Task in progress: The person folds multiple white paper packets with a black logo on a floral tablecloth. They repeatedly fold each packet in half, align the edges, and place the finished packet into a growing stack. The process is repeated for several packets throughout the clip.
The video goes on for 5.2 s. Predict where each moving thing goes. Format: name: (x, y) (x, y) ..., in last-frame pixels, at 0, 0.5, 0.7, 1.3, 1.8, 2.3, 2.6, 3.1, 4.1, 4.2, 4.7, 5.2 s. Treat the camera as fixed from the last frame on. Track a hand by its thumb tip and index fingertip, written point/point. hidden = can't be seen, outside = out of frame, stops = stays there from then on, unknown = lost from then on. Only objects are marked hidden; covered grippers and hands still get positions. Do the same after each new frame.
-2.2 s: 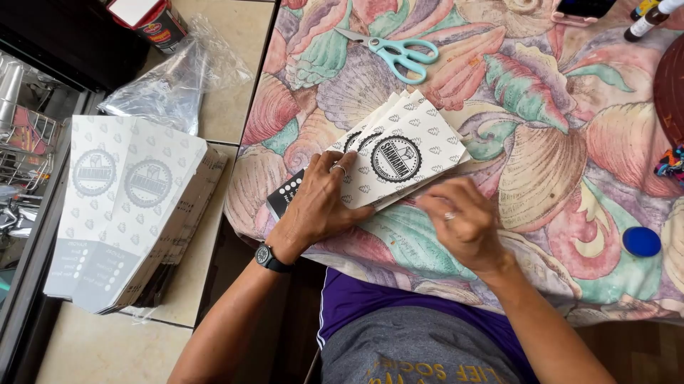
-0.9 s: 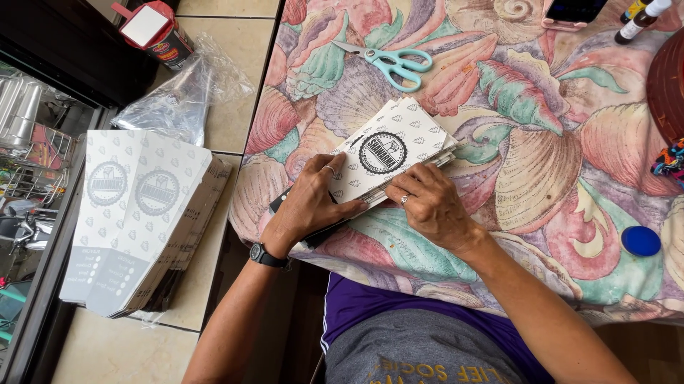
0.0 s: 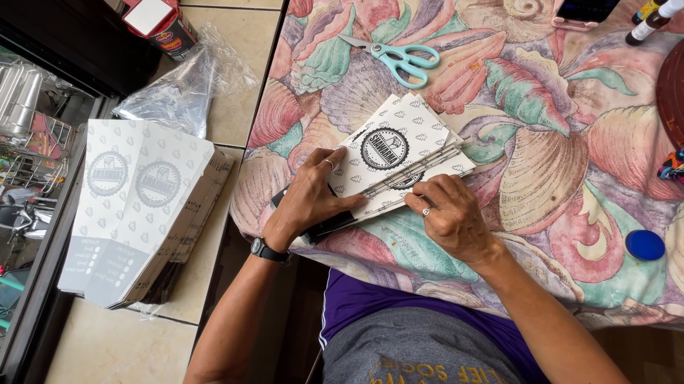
white paper packet with black logo: (404, 192) (449, 217) (464, 230) (469, 237) (468, 236) (469, 236) (468, 234) (471, 235) (487, 237) (484, 238) (495, 235) (495, 232)
left hand: (365, 202)/(341, 150) (359, 197)/(339, 145) (368, 195)/(360, 141) (447, 267)/(446, 255) (453, 261)/(448, 254) (458, 258)/(453, 259) (449, 250)/(448, 253) (461, 283)/(474, 262) (466, 265)/(459, 260) (452, 259)/(446, 254) (448, 252)/(454, 239) (447, 252)/(446, 231)
right hand: (418, 193)/(410, 199) (484, 237)/(471, 239) (489, 256)/(488, 259) (483, 265)/(483, 270) (484, 269)/(482, 271) (483, 266)/(481, 267) (482, 266)/(477, 260) (480, 264)/(486, 264) (510, 269)/(521, 270) (519, 271)/(530, 272) (548, 267)/(555, 268) (540, 266)/(560, 262)

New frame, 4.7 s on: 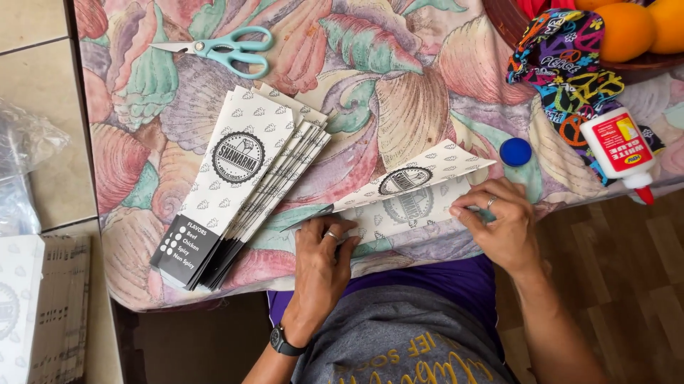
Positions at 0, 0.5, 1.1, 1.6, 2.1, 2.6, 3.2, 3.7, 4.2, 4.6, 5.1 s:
blue bottle cap: (515, 151) hidden hidden (490, 217) (371, 232) (310, 254) (259, 257) (264, 258) (264, 258) (314, 218) (502, 202)
left hand: (355, 237)/(355, 223) (356, 236)/(347, 217) (362, 238)/(352, 218) (358, 236)/(349, 220) (369, 260)/(380, 242) (325, 272)/(328, 262) (315, 268)/(314, 254) (323, 257)/(332, 245) (336, 279)/(338, 249) (337, 275)/(340, 259) (331, 274)/(345, 246)
right hand: (451, 209)/(457, 208) (436, 219)/(450, 208) (394, 236)/(400, 235) (471, 215)/(483, 205) (369, 243)/(376, 208) (403, 236)/(404, 234) (429, 228)/(432, 221) (437, 220)/(431, 221) (326, 253)/(321, 238) (303, 239)/(295, 226) (489, 201)/(497, 190)

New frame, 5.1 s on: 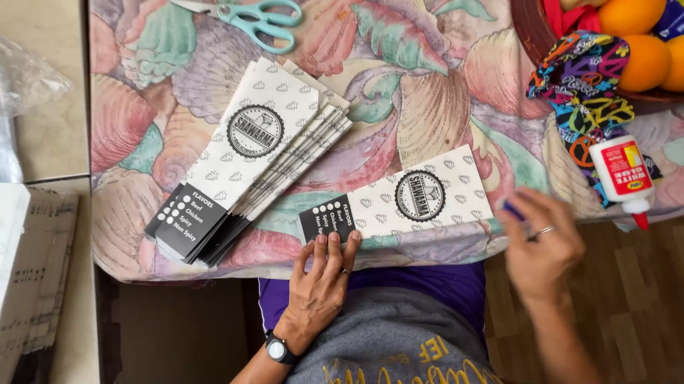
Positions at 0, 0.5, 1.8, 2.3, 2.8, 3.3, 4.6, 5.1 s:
stack of folded white paper packets: (252, 158) (252, 158) (252, 158) (252, 158) (252, 158) (252, 158) (227, 117) (253, 140)
white paper packet with black logo: (404, 201) (402, 201) (409, 194) (401, 203) (365, 179) (355, 177) (314, 172) (317, 143)
blue bottle cap: (513, 210) (495, 214) (306, 206) (523, 142) (523, 141) (530, 139) stops
left hand: (336, 263)/(353, 237) (343, 268)/(384, 233) (350, 266)/(377, 244) (345, 260)/(383, 237) (300, 232)/(287, 269) (286, 215)/(243, 187) (248, 202)/(178, 124) (242, 201)/(197, 132)
right hand: (500, 208)/(510, 198) (477, 217)/(486, 199) (303, 223)/(293, 210) (509, 140)/(516, 129) (510, 146)/(521, 125) (404, 196)/(410, 178) (333, 222)/(333, 199) (299, 213)/(292, 188)

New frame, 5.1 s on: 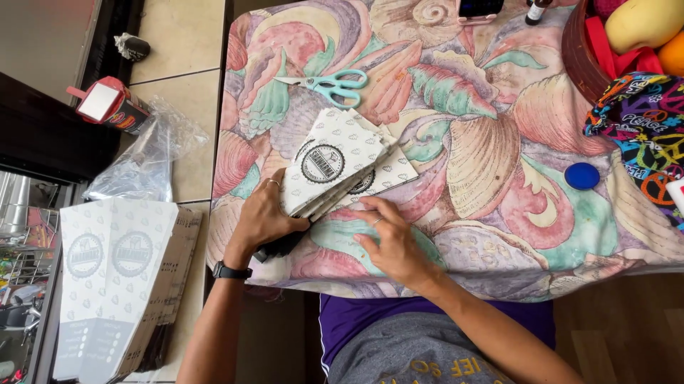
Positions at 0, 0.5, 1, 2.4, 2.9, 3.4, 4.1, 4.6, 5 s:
stack of folded white paper packets: (324, 176) (334, 182) (337, 178) (324, 190) stops
white paper packet with black logo: hidden hidden hidden (332, 175) (332, 175) (332, 175) (335, 187) (411, 193) (425, 209)
left hand: (312, 224)/(284, 170) (311, 228)/(296, 164) (321, 233)/(293, 168) (329, 236)/(286, 160) (326, 221)/(308, 187) (329, 224)/(306, 187) (330, 228)/(300, 181) (397, 237)/(378, 177) (400, 226)/(389, 221)
right hand: (357, 238)/(351, 215) (419, 190)/(428, 148) (419, 174)/(407, 136) (499, 37)/(520, 2) (486, 10)/outside outside (487, 32)/(512, 7) (491, 158)/(472, 146) (507, 186)/(491, 174)

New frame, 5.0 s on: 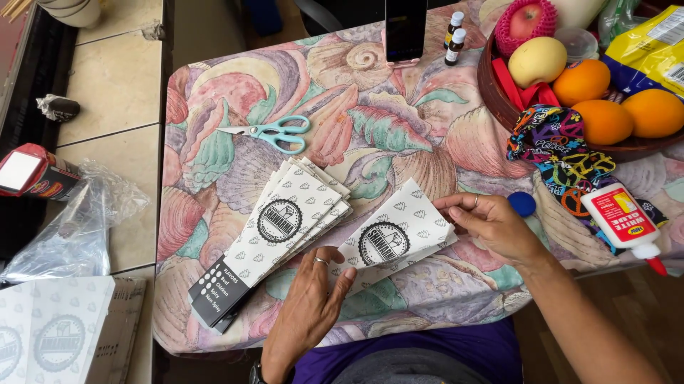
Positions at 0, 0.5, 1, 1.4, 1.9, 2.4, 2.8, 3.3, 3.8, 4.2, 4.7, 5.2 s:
white paper packet with black logo: (376, 247) (378, 253) (389, 254) (389, 254) (378, 237) (380, 242) (396, 254) hidden hidden hidden hidden hidden
white paper packet with black logo: hidden hidden hidden (398, 274) (382, 269) (496, 276) (384, 249) (389, 254) (390, 261) (383, 268) (367, 281) (367, 281)
white paper packet with black logo: (270, 231) (270, 231) (270, 231) (270, 231) (270, 231) (270, 231) (270, 231) (270, 231) (270, 231) (271, 235) (313, 237) (386, 275)
left hand: (351, 272)/(342, 265) (349, 275)/(338, 271) (328, 277)/(327, 279) (334, 283)/(323, 281) (344, 270)/(335, 275) (336, 250)/(345, 249) (354, 302)/(346, 301) (406, 293)/(364, 242) (362, 285)/(340, 255) (271, 278)/(242, 251) (278, 267)/(271, 267) (368, 284)/(347, 297)
right hand: (450, 214)/(434, 204) (447, 236)/(432, 209) (448, 240)/(447, 215) (455, 250)/(449, 211) (401, 238)/(391, 241) (536, 308)/(518, 296) (422, 257)/(410, 255) (391, 270)/(372, 240) (445, 248)/(436, 207) (454, 248)/(446, 201) (420, 241)/(416, 219) (386, 269)/(392, 256)

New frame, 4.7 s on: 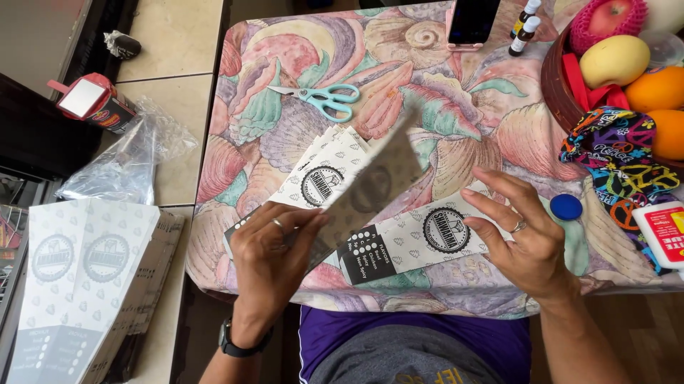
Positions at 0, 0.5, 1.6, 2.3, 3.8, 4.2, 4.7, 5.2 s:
white paper packet with black logo: (361, 194) (425, 244) (452, 284) (450, 279) (444, 266) (439, 273) (420, 190) (424, 212)
white paper packet with black logo: hidden hidden hidden hidden hidden (435, 305) (499, 375) (459, 294)
left hand: (325, 216)/(319, 215) (406, 249)/(383, 258) (443, 293)/(426, 282) (430, 274)/(424, 272) (424, 289)/(420, 288) (432, 298)/(419, 293) (388, 201)/(383, 202) (437, 312)/(421, 287)
right hand: (464, 217)/(466, 193) (427, 238)/(439, 223) (489, 289)/(492, 293) (461, 277)/(464, 259) (474, 276)/(447, 269) (456, 277)/(466, 267) outside/(516, 375) (480, 291)/(478, 297)

